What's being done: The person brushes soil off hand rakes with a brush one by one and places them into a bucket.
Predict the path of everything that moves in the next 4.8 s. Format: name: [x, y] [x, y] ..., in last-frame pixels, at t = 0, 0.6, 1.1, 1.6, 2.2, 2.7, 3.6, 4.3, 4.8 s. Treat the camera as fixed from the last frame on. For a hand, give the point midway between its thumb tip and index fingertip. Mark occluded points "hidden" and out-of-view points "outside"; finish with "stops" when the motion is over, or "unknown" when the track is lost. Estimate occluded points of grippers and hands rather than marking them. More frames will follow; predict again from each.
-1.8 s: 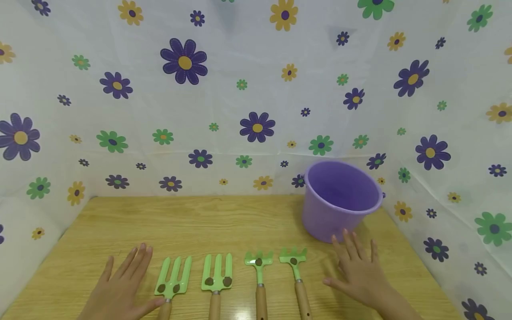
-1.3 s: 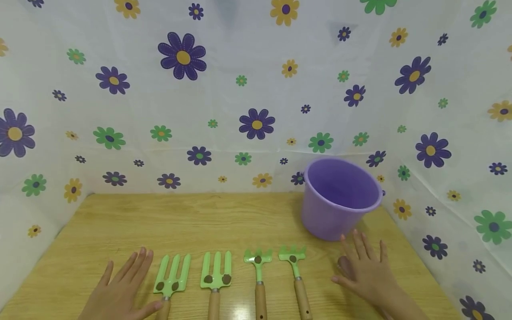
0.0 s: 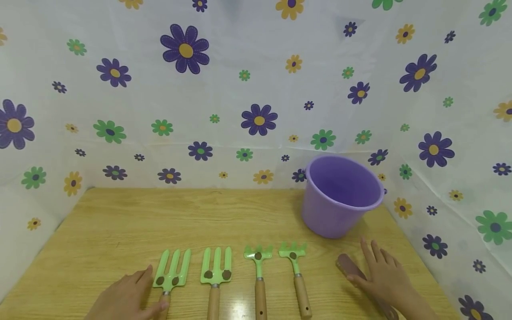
green three-pronged hand fork with wooden handle: [168, 285] [168, 285] [168, 285] [168, 285] [168, 285] [166, 284] [163, 277] [164, 273] [170, 259]
mauve cleaning brush: [357, 275] [357, 275] [357, 275] [357, 275] [359, 279] [355, 279] [353, 275] [350, 265] [344, 254]
left hand: [160, 274] [160, 286] [163, 298] [166, 300] [165, 301] [161, 299] [154, 287] [155, 283] [159, 273]
right hand: [341, 252] [343, 260] [342, 270] [344, 278] [347, 281] [344, 279] [341, 274] [339, 264] [335, 257]

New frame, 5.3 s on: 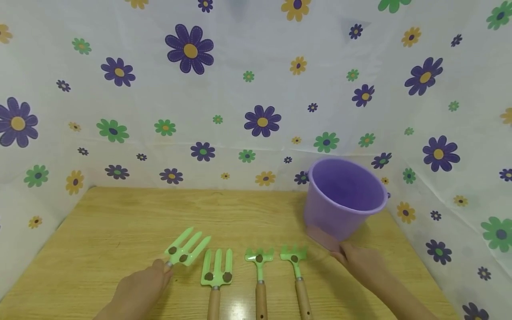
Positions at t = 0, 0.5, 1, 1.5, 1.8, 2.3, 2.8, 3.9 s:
green three-pronged hand fork with wooden handle: [174, 259] [182, 254] [194, 245] [204, 239] [215, 238] [224, 234] [222, 239] [221, 241]
mauve cleaning brush: [334, 246] [309, 238] [286, 230] [270, 225] [261, 224] [249, 227] [241, 236] [247, 231]
left hand: [165, 270] [170, 267] [183, 258] [193, 252] [203, 249] [212, 246] [211, 246] [208, 252]
right hand: [324, 248] [303, 241] [282, 233] [268, 229] [259, 227] [248, 232] [241, 240] [247, 235]

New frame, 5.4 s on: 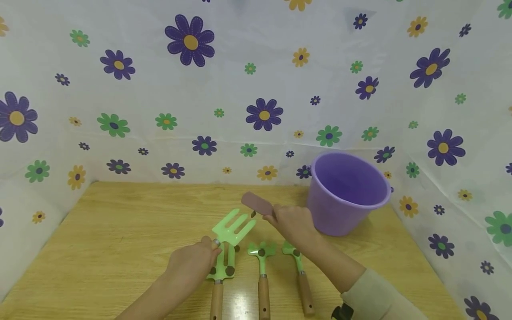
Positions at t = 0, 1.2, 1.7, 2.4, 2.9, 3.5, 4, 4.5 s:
mauve cleaning brush: [269, 211] [244, 230] [245, 231] [251, 227] [261, 220] [268, 213] [272, 211] [270, 209]
right hand: [265, 215] [243, 235] [242, 236] [248, 232] [257, 226] [265, 221] [267, 217] [265, 216]

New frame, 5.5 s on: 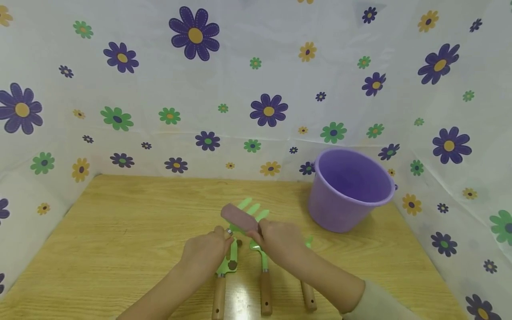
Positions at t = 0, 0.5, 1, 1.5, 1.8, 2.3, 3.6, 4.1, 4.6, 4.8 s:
mauve cleaning brush: [252, 225] [253, 227] [256, 225] [260, 221] [266, 218] [272, 213] [276, 207] [268, 213] [259, 219] [257, 224]
right hand: [250, 231] [250, 234] [252, 232] [256, 227] [261, 224] [267, 220] [271, 215] [263, 221] [255, 226] [253, 231]

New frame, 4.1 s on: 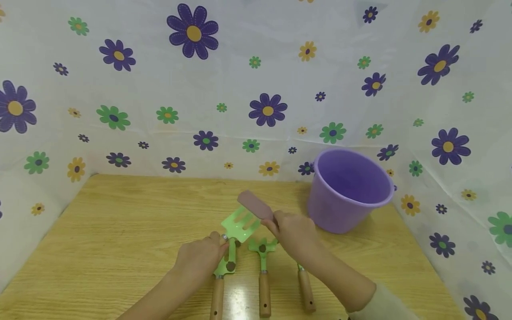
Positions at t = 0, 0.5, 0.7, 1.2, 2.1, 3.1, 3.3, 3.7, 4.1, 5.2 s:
green three-pronged hand fork with wooden handle: [230, 233] [230, 233] [231, 233] [230, 234] [232, 235] [232, 237] [232, 237] [232, 237] [231, 238] [237, 243]
mauve cleaning brush: [267, 214] [258, 220] [256, 225] [252, 232] [255, 231] [264, 225] [267, 223] [271, 220] [274, 217] [283, 206]
left hand: [215, 244] [215, 244] [215, 245] [216, 245] [217, 245] [217, 247] [217, 247] [217, 248] [216, 250] [228, 252]
right hand: [262, 221] [254, 227] [252, 232] [248, 239] [252, 237] [261, 231] [263, 231] [267, 227] [271, 224] [274, 213]

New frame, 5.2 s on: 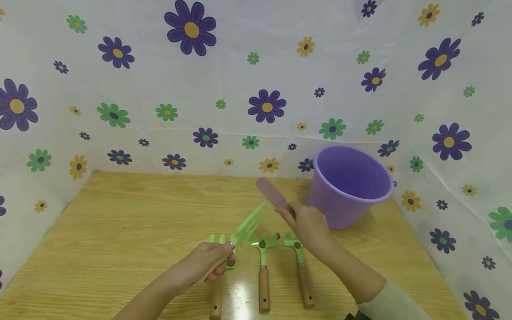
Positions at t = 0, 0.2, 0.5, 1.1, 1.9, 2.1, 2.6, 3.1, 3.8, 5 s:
green three-pronged hand fork with wooden handle: [236, 239] [235, 235] [233, 233] [231, 232] [231, 230] [232, 231] [235, 232] stops
mauve cleaning brush: [282, 203] [282, 201] [280, 204] [269, 208] [250, 230] [253, 228] [260, 225] [267, 219] [272, 212] [280, 202]
left hand: [227, 248] [222, 241] [219, 233] [218, 233] [219, 231] [219, 232] [220, 234] [221, 237] stops
right hand: [273, 210] [274, 208] [271, 209] [262, 219] [249, 239] [250, 239] [257, 233] [263, 227] [267, 221] [273, 211]

